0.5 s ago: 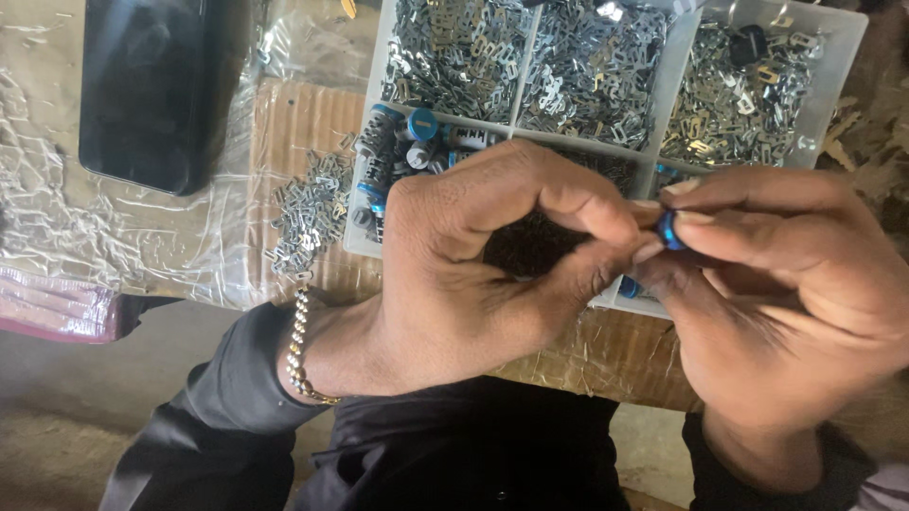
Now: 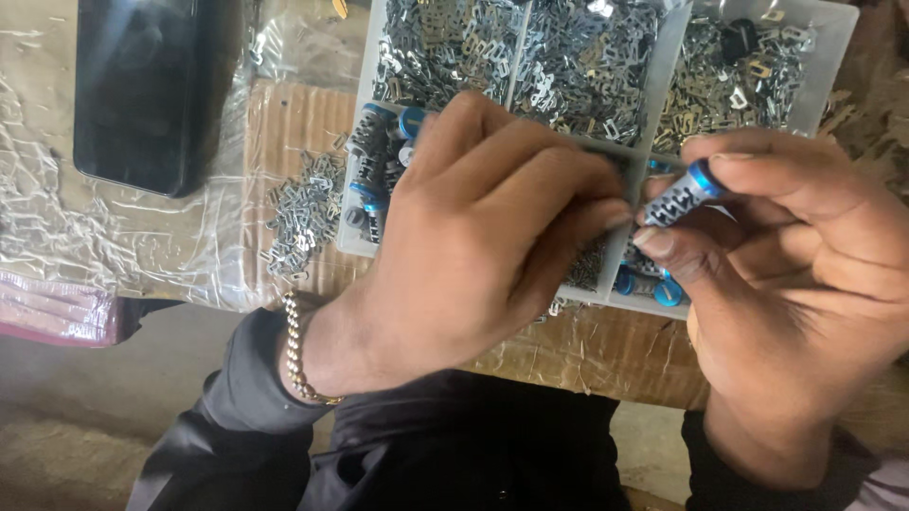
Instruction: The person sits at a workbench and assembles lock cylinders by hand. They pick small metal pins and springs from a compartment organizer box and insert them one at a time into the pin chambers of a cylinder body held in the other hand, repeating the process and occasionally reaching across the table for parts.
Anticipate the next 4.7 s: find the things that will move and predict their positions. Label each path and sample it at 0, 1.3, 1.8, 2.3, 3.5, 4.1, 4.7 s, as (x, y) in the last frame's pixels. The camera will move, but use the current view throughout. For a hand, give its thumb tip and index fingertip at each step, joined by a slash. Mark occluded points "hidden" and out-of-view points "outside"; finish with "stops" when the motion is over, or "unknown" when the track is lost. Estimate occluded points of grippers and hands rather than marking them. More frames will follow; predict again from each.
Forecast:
grey lock cylinder with blue cap: (680, 196) (675, 197) (664, 216) (705, 179) (647, 222) (634, 227) (673, 193)
left hand: (612, 203)/(598, 190) (598, 210)/(582, 190) (619, 234)/(625, 206) (592, 208)/(576, 189) (605, 229)/(611, 201) (612, 230)/(609, 201) (575, 214)/(583, 195)
right hand: (655, 225)/(728, 162) (650, 221)/(722, 161) (651, 228)/(708, 181) (672, 212)/(757, 142) (641, 239)/(681, 192) (632, 221)/(654, 183) (659, 215)/(717, 155)

